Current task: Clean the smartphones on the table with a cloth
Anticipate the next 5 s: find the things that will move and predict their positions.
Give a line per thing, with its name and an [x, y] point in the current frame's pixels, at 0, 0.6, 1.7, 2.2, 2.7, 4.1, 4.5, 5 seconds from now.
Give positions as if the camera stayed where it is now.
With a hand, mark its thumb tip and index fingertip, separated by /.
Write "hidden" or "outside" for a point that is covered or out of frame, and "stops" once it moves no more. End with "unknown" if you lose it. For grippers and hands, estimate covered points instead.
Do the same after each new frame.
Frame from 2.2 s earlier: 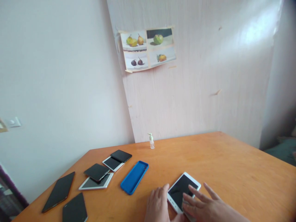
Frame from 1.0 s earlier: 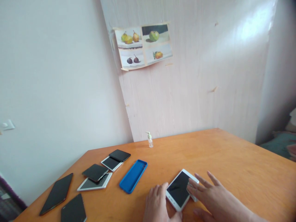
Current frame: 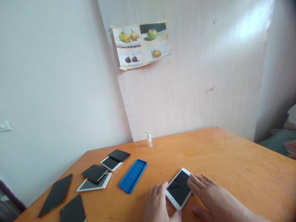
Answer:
left hand: [174, 215]/[167, 185] [175, 215]/[168, 185] [174, 214]/[168, 185] [174, 214]/[168, 185] [174, 214]/[168, 185] [174, 213]/[168, 185] [174, 213]/[168, 185] [173, 209]/[168, 184]
right hand: [199, 206]/[186, 186] [192, 220]/[181, 195] [196, 211]/[183, 191] [195, 204]/[185, 184] [193, 201]/[184, 181] [191, 197]/[181, 182] [187, 197]/[178, 180] [181, 190]/[173, 179]

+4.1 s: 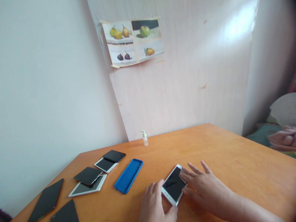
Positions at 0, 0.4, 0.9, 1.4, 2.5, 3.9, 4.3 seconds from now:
white smartphone: [176, 184] [175, 184] [174, 183] [172, 181] [165, 155] stops
left hand: [169, 209]/[163, 182] [170, 209]/[164, 182] [168, 205]/[163, 181] [167, 199]/[162, 179] [162, 164]/[161, 155] [170, 162]/[161, 149] [170, 163]/[161, 150]
right hand: [185, 192]/[176, 178] [182, 192]/[173, 177] [176, 186]/[169, 176] [176, 177]/[170, 171] [167, 153]/[165, 148] [167, 151]/[165, 148] [168, 150]/[166, 146]

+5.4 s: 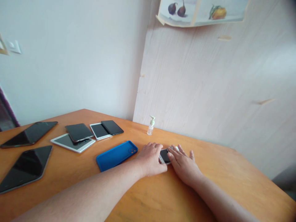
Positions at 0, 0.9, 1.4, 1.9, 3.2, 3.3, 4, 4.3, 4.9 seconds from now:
white smartphone: [167, 156] [168, 150] stops
left hand: [164, 164]/[163, 152] [165, 159]/[161, 149] [163, 157]/[161, 150] stops
right hand: [169, 155]/[166, 149] [172, 153]/[170, 147] [171, 154]/[170, 148] [168, 160]/[164, 153] [170, 155]/[168, 151] [166, 157]/[162, 153] [172, 151]/[171, 151] [168, 153]/[165, 149] [170, 152]/[169, 146]

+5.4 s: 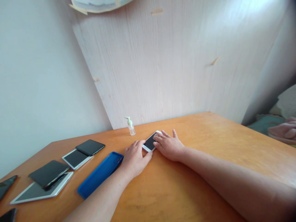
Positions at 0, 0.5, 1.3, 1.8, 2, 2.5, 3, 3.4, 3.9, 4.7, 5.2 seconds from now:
right hand: [154, 144]/[152, 139] [152, 146]/[149, 141] [156, 142]/[154, 136] [156, 143]/[153, 138] [152, 147]/[147, 142] [152, 146]/[147, 141] [154, 145]/[151, 142] [151, 150]/[149, 147] [154, 152]/[153, 146] [157, 161]/[153, 148] [157, 157]/[154, 147]

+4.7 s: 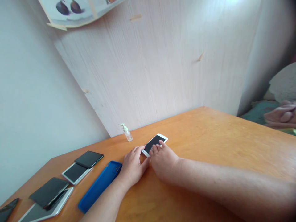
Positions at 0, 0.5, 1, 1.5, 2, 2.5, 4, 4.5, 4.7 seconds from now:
right hand: [155, 165]/[151, 151] [155, 161]/[151, 150] [155, 161]/[153, 154] [158, 161]/[154, 156] [158, 161]/[154, 158] [149, 161]/[147, 156] [149, 156]/[145, 150] [150, 153]/[146, 148] [156, 145]/[153, 139]

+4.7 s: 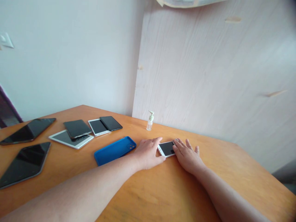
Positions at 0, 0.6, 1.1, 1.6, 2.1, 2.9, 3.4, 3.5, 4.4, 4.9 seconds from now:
right hand: [173, 148]/[171, 141] [165, 153]/[161, 145] [164, 159]/[161, 150] [171, 165]/[164, 153] [172, 167]/[167, 155] [172, 152]/[170, 150] [172, 150]/[170, 147] [167, 152]/[166, 151] [178, 148]/[173, 147] [174, 149]/[171, 150]

